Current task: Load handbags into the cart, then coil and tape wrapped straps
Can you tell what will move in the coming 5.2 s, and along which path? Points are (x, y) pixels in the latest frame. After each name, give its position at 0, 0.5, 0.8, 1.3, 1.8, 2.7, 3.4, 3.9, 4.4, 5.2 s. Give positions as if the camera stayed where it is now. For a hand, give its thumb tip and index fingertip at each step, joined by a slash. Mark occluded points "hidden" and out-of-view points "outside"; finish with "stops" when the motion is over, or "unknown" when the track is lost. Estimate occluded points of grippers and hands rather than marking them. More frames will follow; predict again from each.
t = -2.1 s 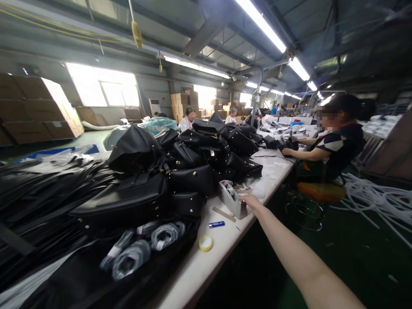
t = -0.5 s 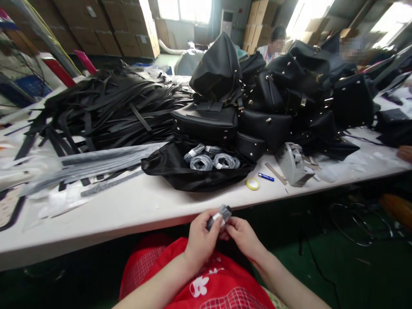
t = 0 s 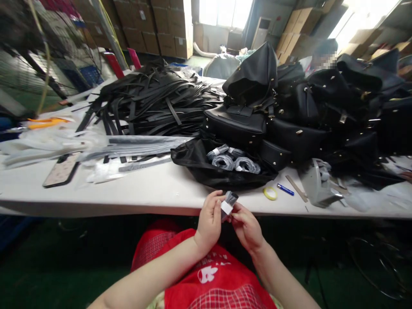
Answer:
plastic-wrapped black strap: (228, 205) (215, 201) (223, 216) (230, 223) (242, 218) (250, 214) (237, 210) (234, 210) (236, 183) (242, 179)
plastic-wrapped black strap: (147, 165) (147, 165) (147, 165) (147, 165) (147, 165) (147, 165) (147, 165) (147, 165) (147, 165) (155, 168)
left hand: (218, 203)/(227, 200) (219, 209)/(217, 195) (226, 210)/(230, 206) (242, 216)/(244, 215) (248, 217)/(244, 212) (255, 219)/(254, 209) (239, 213)/(241, 203) (237, 220)/(241, 205) (217, 214)/(213, 190) (152, 172)/(147, 176)
right hand: (230, 214)/(225, 209) (224, 205)/(216, 206) (251, 205)/(248, 197) (245, 229)/(234, 218) (336, 182)/(332, 187) (264, 212)/(261, 217) (242, 214)/(241, 222) (230, 217)/(230, 221) (235, 191)/(238, 180) (204, 194)/(202, 190)

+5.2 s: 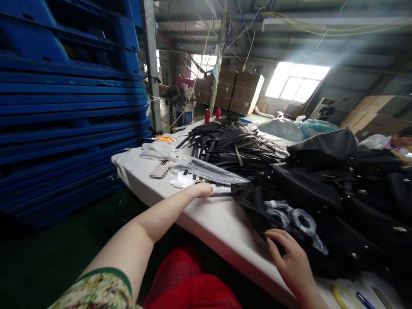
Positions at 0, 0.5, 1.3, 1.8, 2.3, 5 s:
plastic-wrapped black strap: (220, 194) (189, 260) (203, 202) (182, 228) (147, 272) (163, 224)
left hand: (218, 197)/(212, 198) (189, 258)/(177, 281) (192, 208)/(184, 221) unknown
right hand: (268, 242)/(264, 237) (202, 246)/(206, 245) (225, 234)/(227, 214) (256, 217)/(254, 212) (158, 275)/(145, 243) (173, 231)/(170, 232)

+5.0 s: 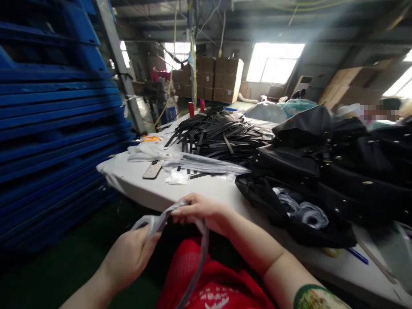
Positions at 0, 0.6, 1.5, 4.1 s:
plastic-wrapped black strap: (164, 219) (162, 212) (204, 251) (271, 272)
left hand: (160, 230)/(166, 234) (168, 212)/(168, 214) (191, 225)/(194, 213) (271, 253)/(270, 261)
right hand: (175, 223)/(173, 224) (176, 221)/(172, 237) (204, 245)/(209, 239) outside

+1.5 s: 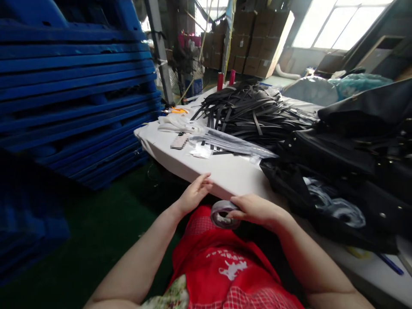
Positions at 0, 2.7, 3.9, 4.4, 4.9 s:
plastic-wrapped black strap: (225, 215) (286, 247) (278, 252) stops
left hand: (217, 191)/(218, 182) (290, 232)/(284, 239) (286, 244)/(284, 245) (290, 252)/(293, 253) (283, 246)/(279, 246)
right hand: (226, 210)/(230, 206) outside (282, 235)/(284, 241) (282, 236)/(280, 244) (287, 246)/(284, 248)

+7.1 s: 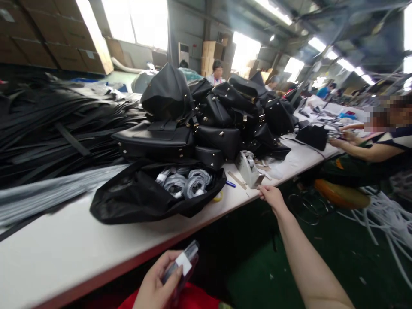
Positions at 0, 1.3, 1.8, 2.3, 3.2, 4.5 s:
plastic-wrapped black strap: hidden (127, 278) (157, 228) (182, 188) (176, 175) (176, 175)
right hand: (257, 187)/(255, 192) (122, 294)/(116, 300) unknown

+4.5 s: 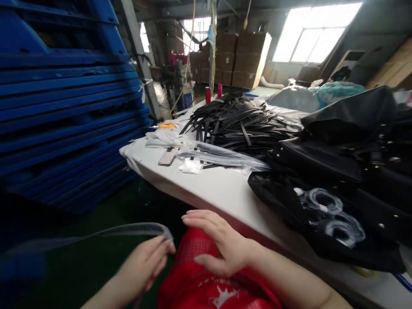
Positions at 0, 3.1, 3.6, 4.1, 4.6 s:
plastic-wrapped black strap: (145, 229) hidden hidden (222, 226) (151, 203)

